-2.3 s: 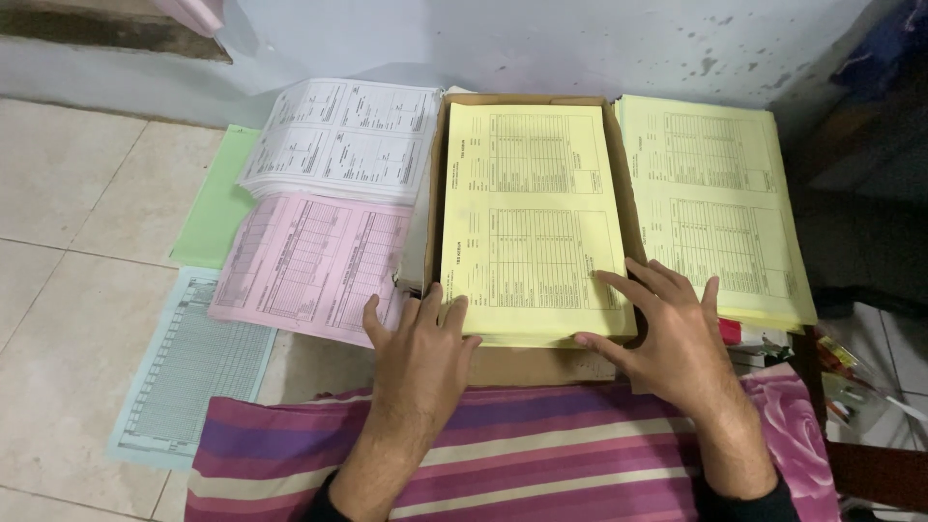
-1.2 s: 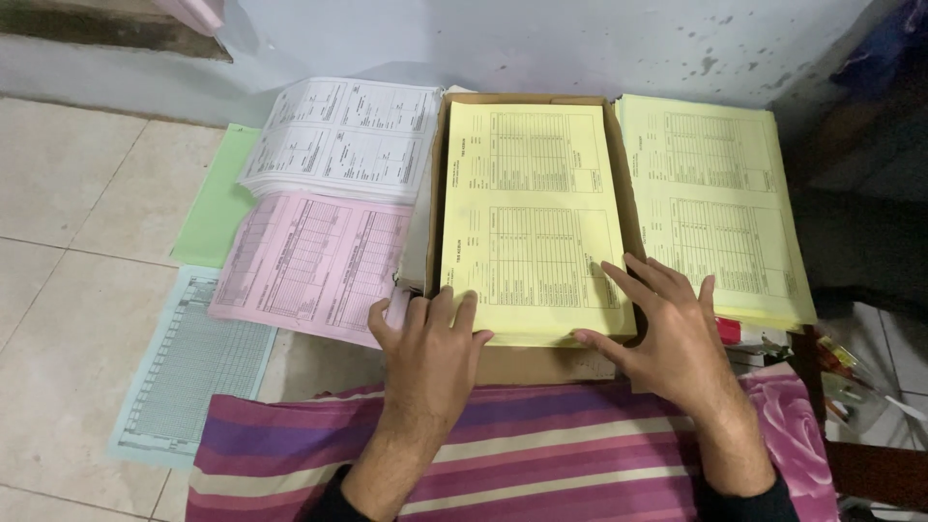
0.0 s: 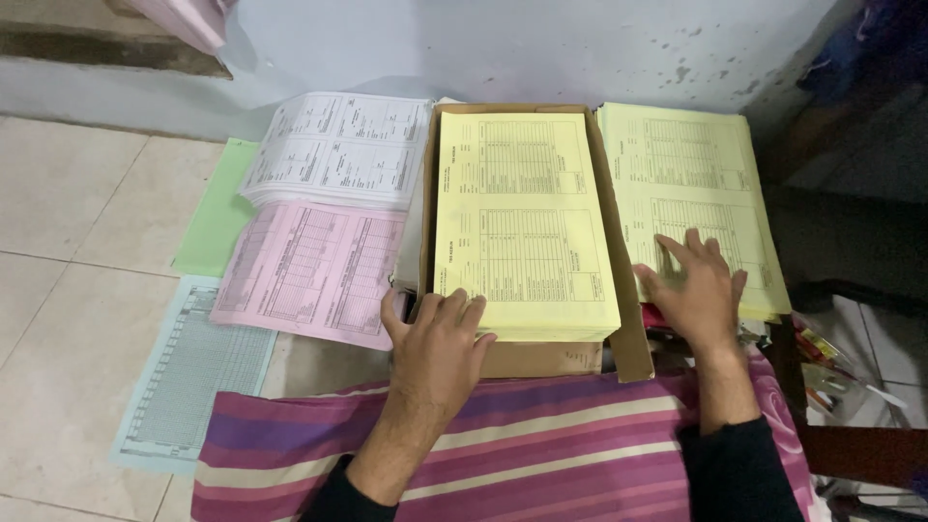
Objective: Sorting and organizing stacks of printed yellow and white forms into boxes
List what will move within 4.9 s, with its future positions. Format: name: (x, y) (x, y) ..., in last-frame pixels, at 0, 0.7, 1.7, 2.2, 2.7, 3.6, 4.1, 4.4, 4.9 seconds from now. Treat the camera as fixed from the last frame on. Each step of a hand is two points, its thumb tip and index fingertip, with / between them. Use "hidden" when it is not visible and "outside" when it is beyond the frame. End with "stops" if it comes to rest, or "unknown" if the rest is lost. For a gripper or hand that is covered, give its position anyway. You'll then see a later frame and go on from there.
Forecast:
yellow form with two tables: (687, 200) (688, 199) (539, 237) (522, 226) (522, 214) (522, 203) (525, 221) (520, 268) (522, 273)
left hand: (490, 334)/(481, 302) (488, 336)/(479, 304) (480, 325)/(484, 283) (456, 349)/(455, 301) (486, 353)/(453, 294) (475, 340)/(455, 296) (463, 353)/(479, 320) (414, 402)/(446, 365) (455, 364)/(457, 342)
right hand: (636, 270)/(655, 239) (667, 278)/(675, 241) (543, 329)/(514, 308) (572, 369)/(580, 290) (572, 369)/(583, 278) (582, 341)/(590, 274) (605, 311)/(620, 253) (639, 274)/(644, 253) (618, 345)/(620, 282)

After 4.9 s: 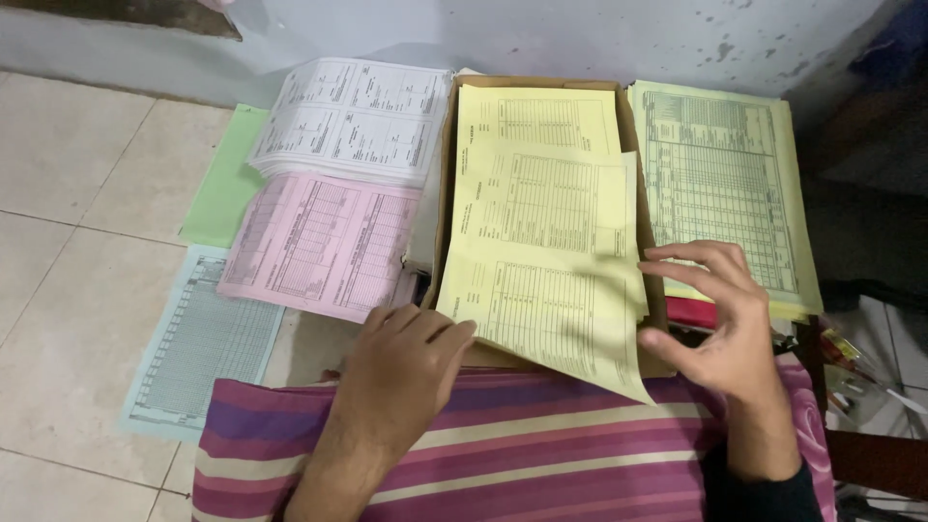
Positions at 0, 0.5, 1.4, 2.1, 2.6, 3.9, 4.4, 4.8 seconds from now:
yellow form with two tables: (545, 257) (541, 223) (408, 237) (414, 244) (393, 238) (546, 218) (548, 222) (550, 210)
left hand: (468, 347)/(472, 325) (459, 309)/(460, 278) (263, 240)/(263, 221) (295, 262)/(292, 220) (283, 258)/(255, 186) (497, 319)/(446, 262) (513, 355)/(455, 292) (489, 350)/(459, 283)
right hand: (641, 336)/(647, 270) (610, 375)/(615, 287) (614, 314)/(616, 257) (601, 317)/(613, 254) (515, 370)/(501, 338) (622, 274)/(645, 216) (621, 300)/(640, 248) (602, 328)/(626, 249)

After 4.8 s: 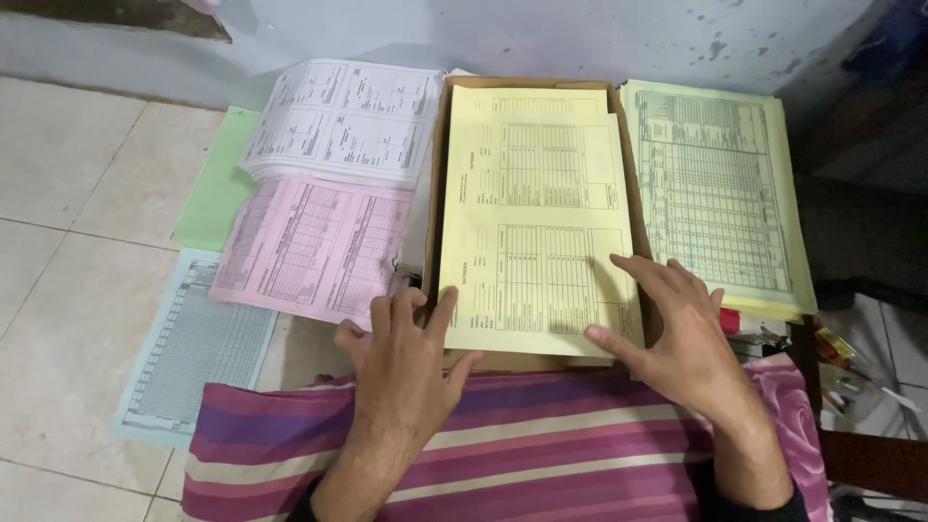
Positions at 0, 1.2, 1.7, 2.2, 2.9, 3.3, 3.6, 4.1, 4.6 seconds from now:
yellow form with two tables: (538, 218) (536, 193) (536, 192) (536, 192) (536, 192) (536, 192) (536, 192) hidden hidden
pale yellow grid form: (713, 188) (713, 188) (713, 188) (713, 188) (715, 191) (710, 185) (657, 165) (534, 220) (539, 209)
left hand: (478, 359)/(447, 292) (444, 328)/(457, 293) (467, 329)/(457, 296) (464, 324)/(461, 295) (464, 324)/(461, 296) (468, 323)/(457, 298) (471, 326)/(457, 297) (511, 358)/(478, 259) (480, 334)/(470, 284)
right hand: (591, 337)/(615, 256) (591, 327)/(609, 260) (657, 266)/(690, 222) (650, 266)/(674, 231) (652, 267)/(667, 235) (743, 269)/(745, 223) (714, 254)/(707, 231) (515, 345)/(504, 306) (556, 349)/(587, 271)

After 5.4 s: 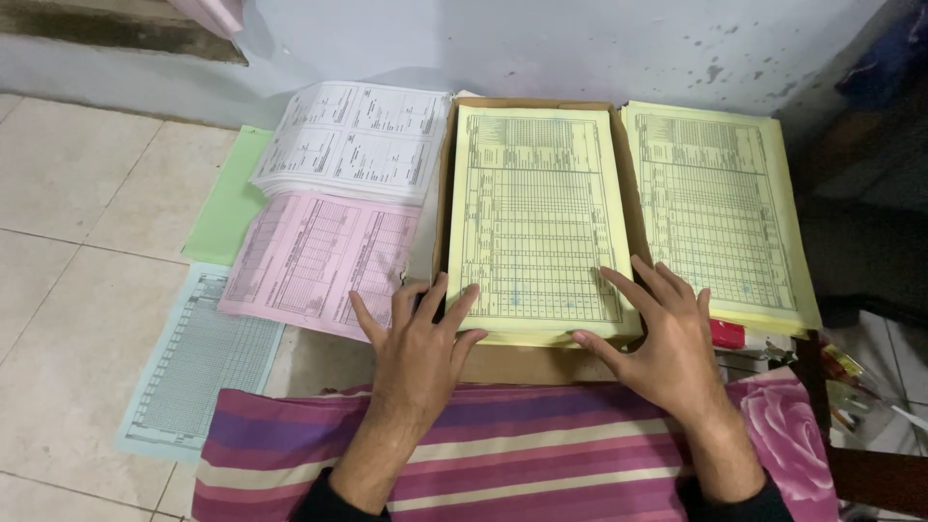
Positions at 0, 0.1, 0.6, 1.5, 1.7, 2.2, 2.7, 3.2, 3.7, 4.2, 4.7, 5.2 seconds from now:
pale yellow grid form: (716, 209) (716, 209) (716, 209) (716, 209) (720, 209) (719, 206) (600, 198) (559, 235) (545, 224) (541, 212) stops
left hand: (477, 330)/(474, 290) (478, 330)/(474, 292) (477, 330)/(474, 290) (483, 335)/(473, 293) (483, 335)/(473, 293) (489, 338)/(472, 290) (504, 344)/(434, 252) (507, 377)/(474, 291) (500, 352)/(482, 293) (484, 336)/(471, 285) stops
right hand: (576, 340)/(602, 271) (579, 339)/(602, 271) (631, 290)/(655, 257) (652, 290)/(676, 255) (646, 297)/(673, 261) (718, 271)/(722, 247) (597, 328)/(571, 294) (554, 372)/(579, 287) (571, 371)/(590, 285) (579, 348)/(603, 287) (578, 347)/(604, 285) (580, 345)/(604, 279)

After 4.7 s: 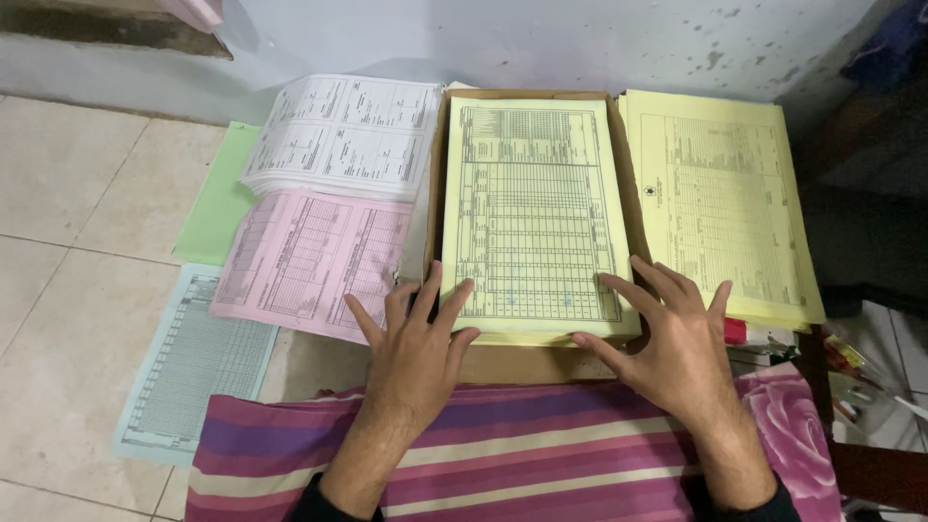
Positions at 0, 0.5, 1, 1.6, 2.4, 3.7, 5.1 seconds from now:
left hand: (476, 334)/(469, 284) (479, 334)/(472, 287) (477, 334)/(472, 285) (482, 267)/(448, 204) (534, 221)/(454, 141) (499, 343)/(479, 260) (503, 339)/(482, 262)
right hand: (578, 345)/(604, 281) (580, 343)/(603, 275) (580, 342)/(606, 268) (648, 237)/(667, 197) (580, 182)/(600, 142) (596, 337)/(615, 228) (648, 282)/(664, 225)

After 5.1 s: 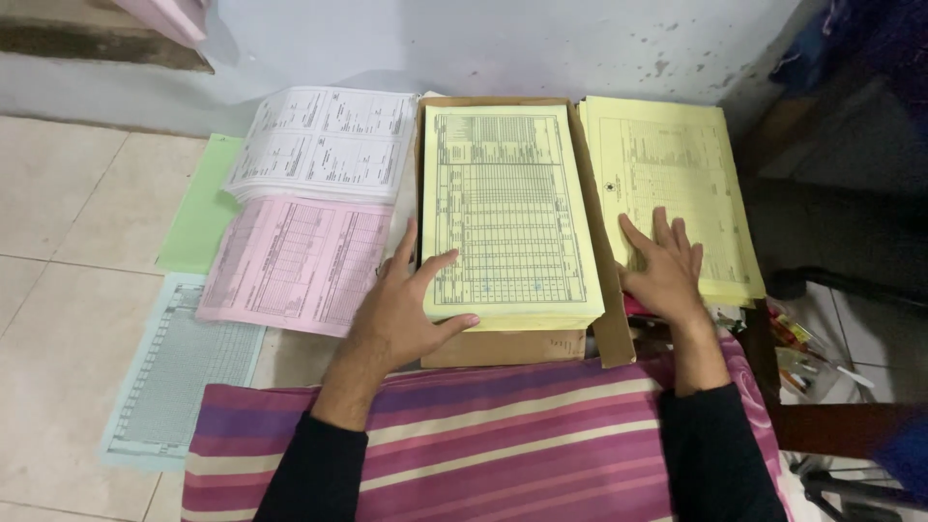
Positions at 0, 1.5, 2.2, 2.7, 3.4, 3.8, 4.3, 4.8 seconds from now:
yellow form with emblem: (668, 194) (530, 204) (514, 221) (504, 210) stops
left hand: (477, 323)/(455, 254) (459, 277)/(438, 261) (498, 347)/(441, 268) (472, 330)/(440, 269) (462, 317)/(444, 267) (458, 319)/(443, 269) (477, 308)/(440, 252) (466, 181)/(430, 142)
right hand: (611, 271)/(623, 218) (526, 300)/(505, 289) (543, 348)/(554, 252) (540, 338)/(546, 257) (544, 325)/(549, 255) (541, 326)/(547, 257) (538, 317)/(545, 249) (544, 176)/(542, 161)

